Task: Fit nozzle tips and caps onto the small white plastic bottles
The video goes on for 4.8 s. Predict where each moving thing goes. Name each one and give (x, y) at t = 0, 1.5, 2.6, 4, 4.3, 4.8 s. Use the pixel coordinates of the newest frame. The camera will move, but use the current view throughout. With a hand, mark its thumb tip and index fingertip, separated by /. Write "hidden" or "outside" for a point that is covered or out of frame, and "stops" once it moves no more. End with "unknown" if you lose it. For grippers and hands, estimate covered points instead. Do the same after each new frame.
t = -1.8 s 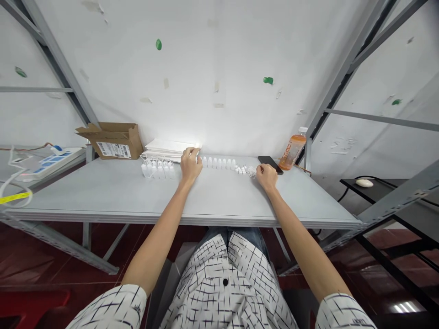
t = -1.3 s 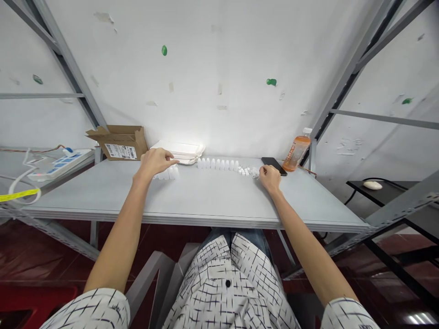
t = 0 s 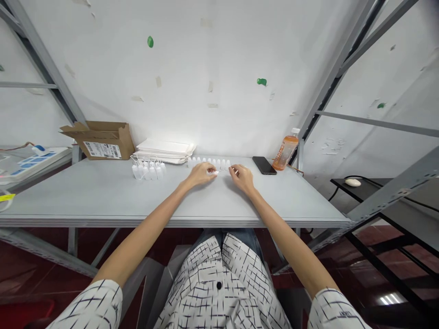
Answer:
right hand: (230, 168)/(229, 170) (214, 174)/(219, 180) (218, 169)/(224, 179) (219, 166)/(225, 178) (216, 167)/(218, 176) (215, 168)/(219, 176)

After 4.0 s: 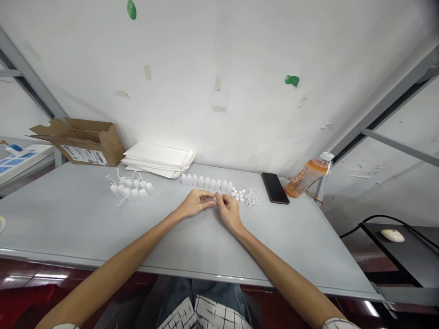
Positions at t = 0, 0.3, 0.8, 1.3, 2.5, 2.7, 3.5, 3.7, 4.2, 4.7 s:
white nozzle cap: hidden hidden hidden (214, 205) (218, 201) (219, 199) (220, 199) (219, 201) (218, 197) (218, 197)
left hand: (218, 203)/(218, 201) (214, 203)/(213, 206) (214, 204)/(208, 210) (213, 203)/(204, 212) (213, 197)/(209, 206) (215, 196)/(211, 205) (218, 199)/(214, 205) (218, 196)/(209, 207) (215, 192)/(212, 197) (215, 192)/(211, 198)
right hand: (217, 193)/(222, 207) (213, 195)/(215, 205) (210, 198)/(215, 205) (212, 205)/(213, 204) (217, 203)/(215, 199) (219, 203)/(218, 197) (219, 201)/(221, 199) (219, 203)/(223, 200) (247, 188)/(247, 188) (231, 201)/(231, 201)

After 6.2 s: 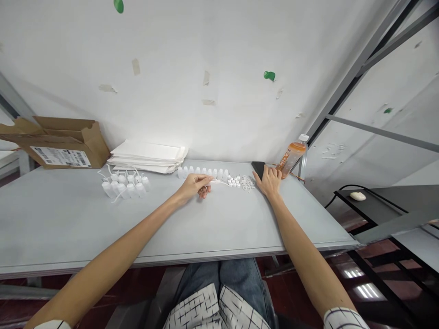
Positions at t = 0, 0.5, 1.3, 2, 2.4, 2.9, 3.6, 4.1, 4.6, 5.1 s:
left hand: (216, 178)/(213, 185) (214, 177)/(213, 182) (216, 177)/(208, 174) (214, 176)/(210, 178) (214, 175)/(208, 179) (211, 170)/(205, 174) (217, 175)/(209, 179) (214, 176)/(210, 179) (213, 176)/(206, 182) (214, 179)/(215, 179)
right hand: (255, 172)/(264, 168) (256, 165)/(257, 162) (214, 172)/(219, 187) (216, 170)/(220, 184) (217, 170)/(219, 184) (219, 169)/(221, 180) (226, 164)/(227, 176) (213, 176)/(214, 178) (215, 174)/(215, 177) (215, 177)/(217, 175)

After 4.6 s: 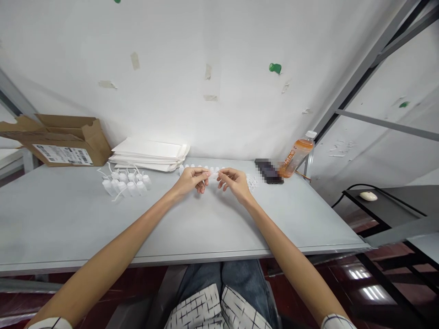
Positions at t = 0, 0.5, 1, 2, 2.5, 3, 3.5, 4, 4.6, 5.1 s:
small white plastic bottle: (209, 175) (211, 174) (210, 173) (208, 172) (180, 148) (167, 144) (173, 160) (175, 167) stops
white nozzle cap: (218, 175) (219, 174) (222, 173) (247, 172) hidden hidden hidden hidden hidden hidden
left hand: (214, 174)/(208, 181) (216, 178)/(217, 177) (214, 178)/(215, 175) (213, 175)/(213, 175) (187, 148)/(181, 147) (169, 145)/(168, 137) (174, 161)/(172, 157) (172, 173)/(173, 165) (172, 174)/(176, 163) (170, 177)/(175, 166)
right hand: (217, 173)/(217, 176) (217, 175)/(219, 174) (222, 172)/(223, 171) (248, 171)/(249, 172) (253, 166)/(251, 168) stops

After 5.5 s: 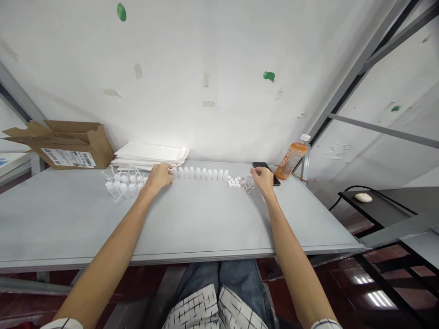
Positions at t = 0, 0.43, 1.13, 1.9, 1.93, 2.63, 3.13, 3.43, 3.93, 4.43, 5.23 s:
small white plastic bottle: hidden hidden (141, 179) (212, 191) (214, 194) (211, 188) (208, 182) (208, 184) (210, 184) (203, 179) (204, 179)
left hand: (167, 179)/(173, 169) (156, 154)/(158, 152) (145, 173)/(144, 177) (213, 178)/(208, 183) (214, 181)/(209, 185) (211, 181)/(211, 182) (212, 181)/(212, 184) (213, 184)/(215, 184) (216, 180)/(213, 190) (210, 178)/(210, 176) (208, 178)/(207, 176)
right hand: (253, 169)/(250, 173) (252, 170)/(249, 173) (251, 170)/(249, 173) (225, 172)/(223, 179) (220, 174)/(219, 182) (207, 187)/(211, 191) (216, 178)/(216, 181) (213, 182)/(214, 187) (221, 176)/(219, 180) (213, 182)/(214, 189) (213, 178)/(214, 186)

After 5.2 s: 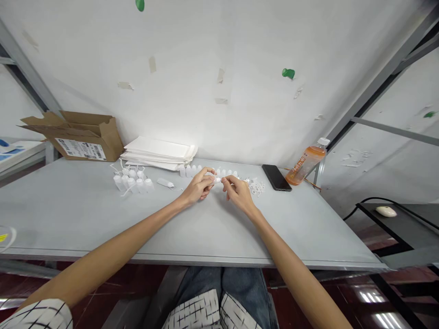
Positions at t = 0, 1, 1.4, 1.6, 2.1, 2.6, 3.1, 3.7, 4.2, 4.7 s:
small white plastic bottle: (212, 179) (214, 182) (211, 184) (210, 184) (216, 183) (212, 185) (215, 183) (213, 184) (215, 186) (216, 190)
left hand: (216, 178)/(216, 176) (221, 182)/(218, 183) (213, 171)/(210, 182) (212, 171)/(208, 183) (221, 180)/(219, 185) (215, 174)/(209, 189) (220, 185)/(219, 182) (213, 173)/(207, 189) (215, 176)/(211, 191) (217, 179)/(211, 194)
right hand: (222, 178)/(222, 186) (225, 175)/(229, 189) (219, 180)/(222, 188) (217, 182)/(220, 188) (222, 174)/(227, 191) (218, 180)/(221, 186) (223, 177)/(225, 184) (251, 169)/(249, 169) (246, 173)/(244, 172) (247, 175)/(241, 175)

